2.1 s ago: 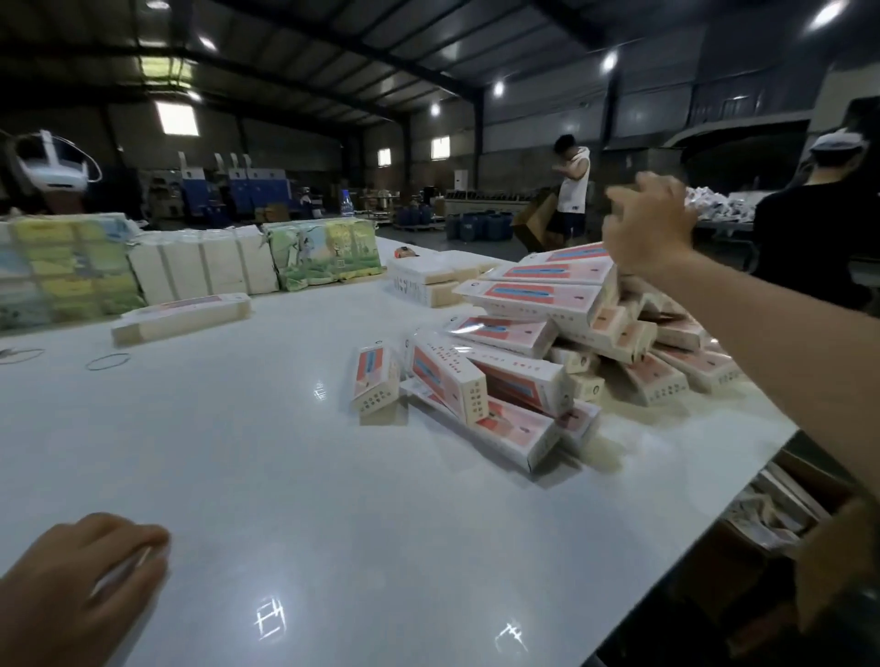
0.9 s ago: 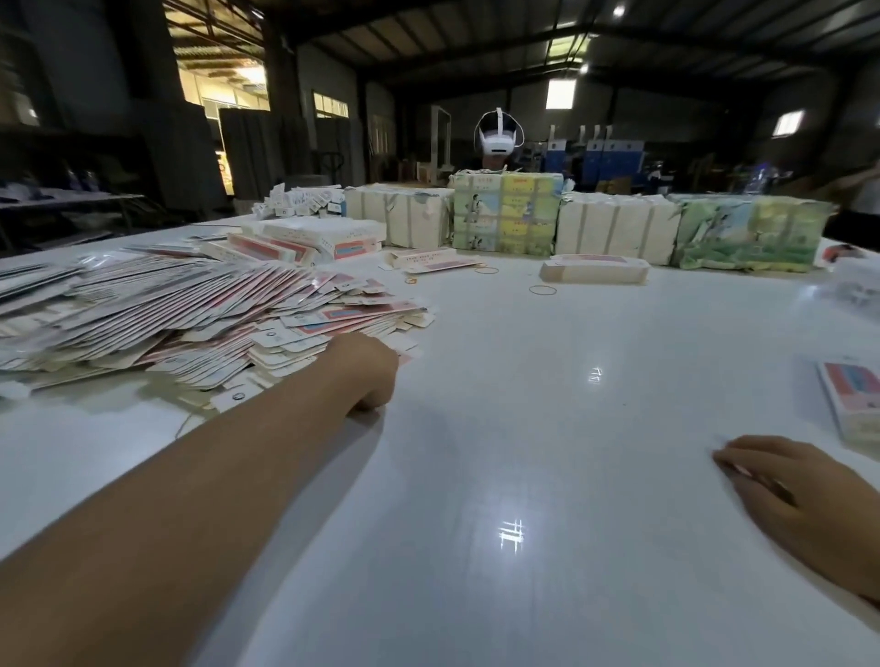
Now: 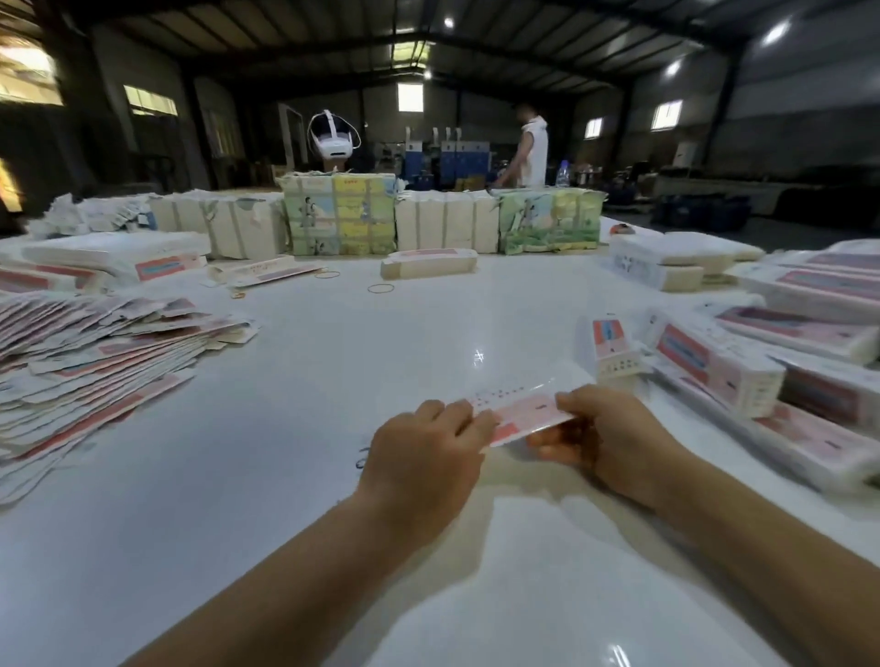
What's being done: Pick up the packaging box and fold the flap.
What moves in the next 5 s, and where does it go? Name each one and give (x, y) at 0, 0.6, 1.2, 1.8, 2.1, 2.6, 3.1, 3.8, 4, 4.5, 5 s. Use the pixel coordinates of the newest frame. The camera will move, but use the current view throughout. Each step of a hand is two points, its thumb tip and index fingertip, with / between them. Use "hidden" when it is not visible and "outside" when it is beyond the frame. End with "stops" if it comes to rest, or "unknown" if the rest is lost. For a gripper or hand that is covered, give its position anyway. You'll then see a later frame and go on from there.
pink and white toothbrush box: (481, 424) (425, 431) (436, 429) (436, 426) (440, 432) (433, 426) (425, 426) (436, 444) (436, 442) (447, 436) (428, 438)
left hand: (463, 463)/(480, 427) (475, 470)/(437, 378) (494, 460)/(441, 368) (480, 473)/(441, 380) (493, 477)/(452, 378) (487, 457)/(455, 391) (479, 451)/(445, 403) (493, 468)/(461, 401) (497, 463)/(459, 399) (517, 459)/(469, 399) (503, 453)/(461, 373)
right hand: (549, 401)/(539, 410) (546, 390)/(537, 359) (526, 407)/(506, 385) (534, 393)/(515, 388) (515, 413)/(504, 422) (515, 436)/(498, 403) (521, 411)/(504, 393) (525, 420)/(499, 401) (521, 407)/(512, 370) (528, 398)/(508, 400) (522, 398)/(505, 367)

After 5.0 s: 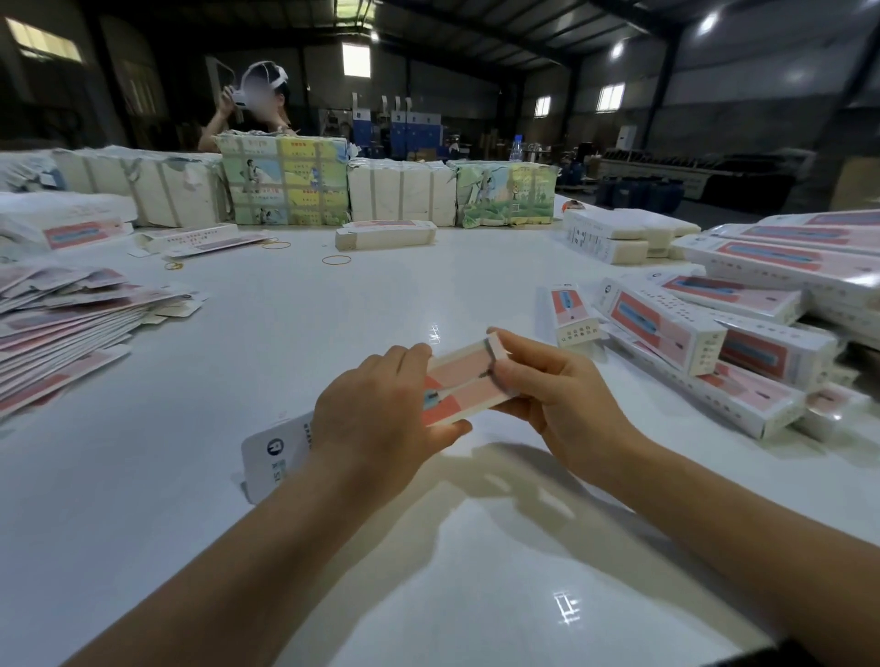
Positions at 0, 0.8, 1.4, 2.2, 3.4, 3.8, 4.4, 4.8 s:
pink and white toothbrush box: (399, 406) (397, 411) (387, 394) (619, 222) hidden hidden hidden (711, 292)
left hand: (475, 416)/(431, 339) (463, 428)/(417, 369) (452, 400)/(416, 335) (430, 402)/(413, 372) (393, 363)/(391, 362) unknown
right hand: (493, 362)/(475, 332) (485, 379)/(468, 344) (456, 415)/(461, 319) (653, 246)/(651, 215) (473, 399)/(461, 389) unknown

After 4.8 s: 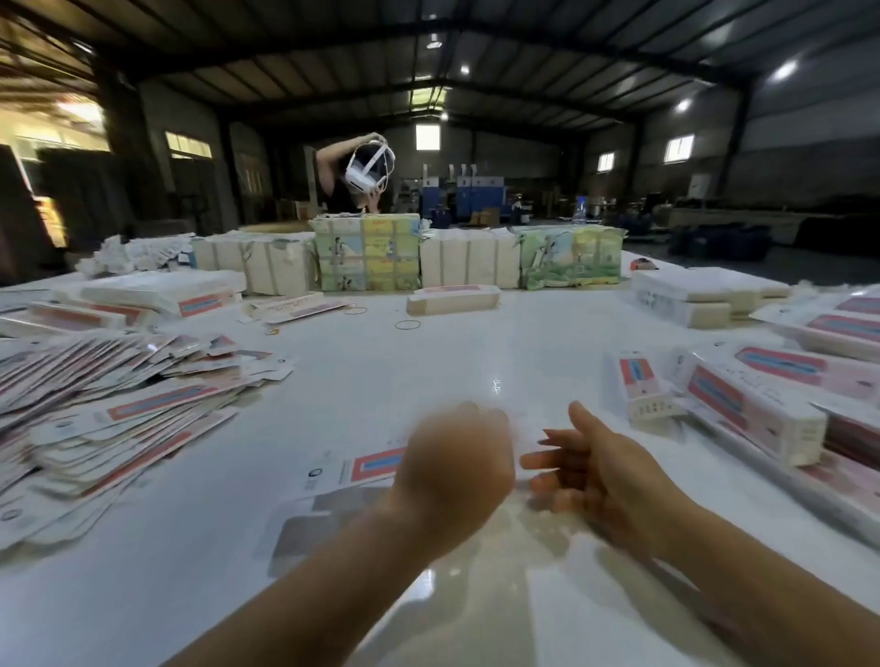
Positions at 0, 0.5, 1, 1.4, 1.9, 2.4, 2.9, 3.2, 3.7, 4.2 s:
pink and white toothbrush box: (399, 463) (467, 484) (474, 498) (440, 469) (450, 483) (457, 489) (475, 481) (454, 494) (456, 487) (441, 494)
left hand: (468, 450)/(468, 467) (535, 538)/(499, 409) (537, 545)/(502, 441) (505, 502)/(459, 442) (518, 508)/(478, 447) (529, 513)/(484, 452) (549, 498)/(495, 453) (533, 499)/(482, 453) (542, 495)/(495, 417) (520, 504)/(471, 454)
right hand: (555, 411)/(530, 444) (551, 439)/(535, 447) (541, 499)/(528, 471) (586, 425)/(570, 423) (536, 461)/(542, 392) (538, 459)/(512, 447) (539, 456)/(534, 435) (537, 440)/(516, 435) (556, 433)/(533, 425) (534, 464)/(520, 456)

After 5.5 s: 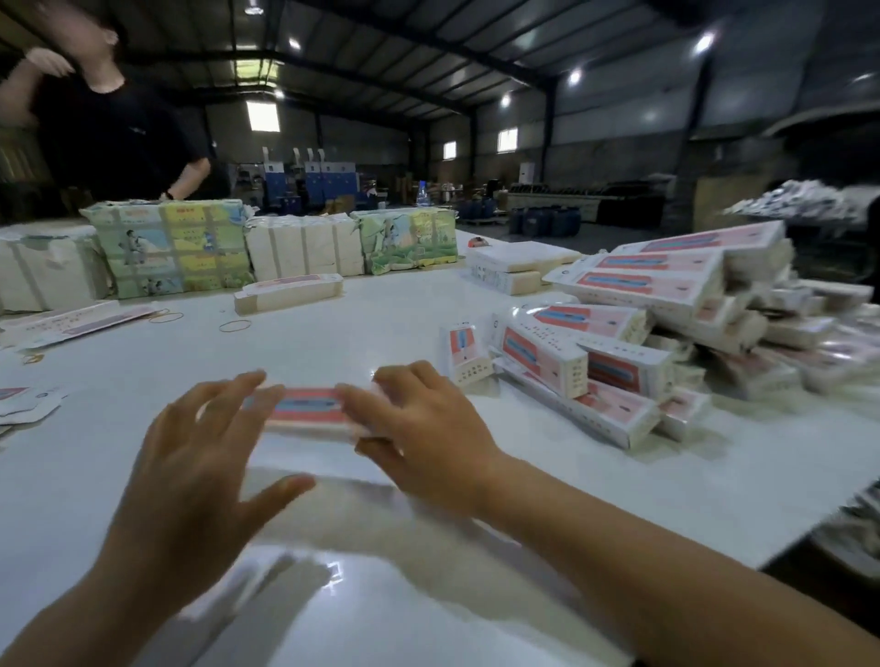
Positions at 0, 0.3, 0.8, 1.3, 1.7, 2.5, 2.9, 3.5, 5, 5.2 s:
pink and white toothbrush box: (316, 408) (558, 257) (553, 325) stops
pink and white toothbrush box: hidden hidden hidden outside outside (125, 479) (254, 498) (205, 506) (188, 497) (195, 499)
left hand: (307, 470)/(272, 401) (301, 497)/(276, 483) (308, 483)/(300, 463) (288, 471)/(285, 473) outside (235, 461)/(239, 451) (350, 514)/(313, 411) (345, 532)/(294, 446) (326, 481)/(280, 418) (330, 478)/(281, 422)
right hand: (359, 439)/(346, 383) (584, 276)/(573, 248) (500, 285)/(490, 263) (390, 453)/(378, 447) (391, 452)/(386, 452) (386, 385)/(368, 418) (376, 453)/(349, 435) (376, 480)/(353, 464) (356, 447)/(360, 355) (360, 451)/(324, 398)

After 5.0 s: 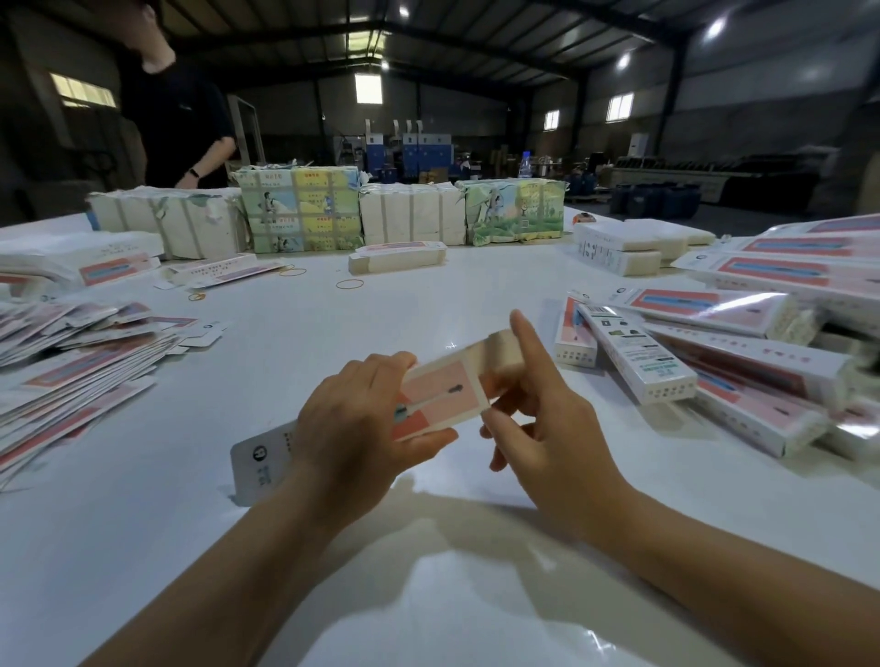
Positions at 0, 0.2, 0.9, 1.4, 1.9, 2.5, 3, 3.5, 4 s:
pink and white toothbrush box: (385, 417) (384, 420) (398, 432) (383, 438) (386, 438) (377, 447) (364, 428) (502, 304) (648, 307)
left hand: (452, 433)/(411, 368) (456, 431)/(411, 372) (477, 431)/(434, 373) (455, 449)/(413, 389) (464, 441)/(419, 378) (460, 441)/(408, 394) (444, 431)/(410, 364) (412, 401)/(387, 351) (397, 441)/(386, 428)
right hand: (485, 405)/(505, 314) (488, 410)/(463, 353) (479, 401)/(475, 362) (486, 380)/(461, 359) (494, 379)/(461, 369) (459, 427)/(467, 349) (454, 443)/(455, 342) (533, 341)/(531, 285) (662, 332)/(657, 304)

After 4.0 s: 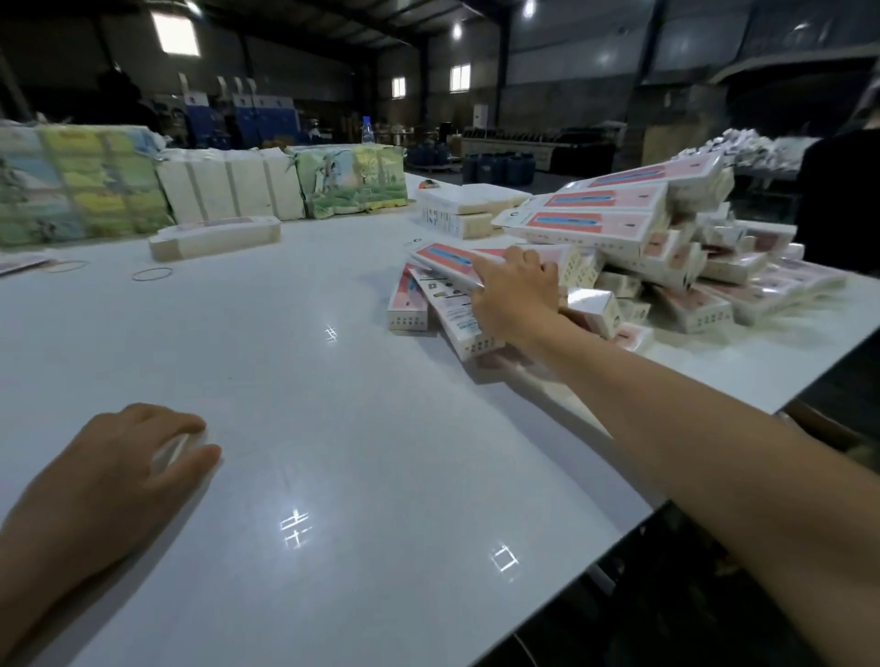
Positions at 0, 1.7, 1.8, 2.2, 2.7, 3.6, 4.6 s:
pink and white toothbrush box: (461, 264) hidden hidden (443, 276) stops
pink and white toothbrush box: hidden hidden hidden (246, 411) (266, 394) (163, 443) (142, 427)

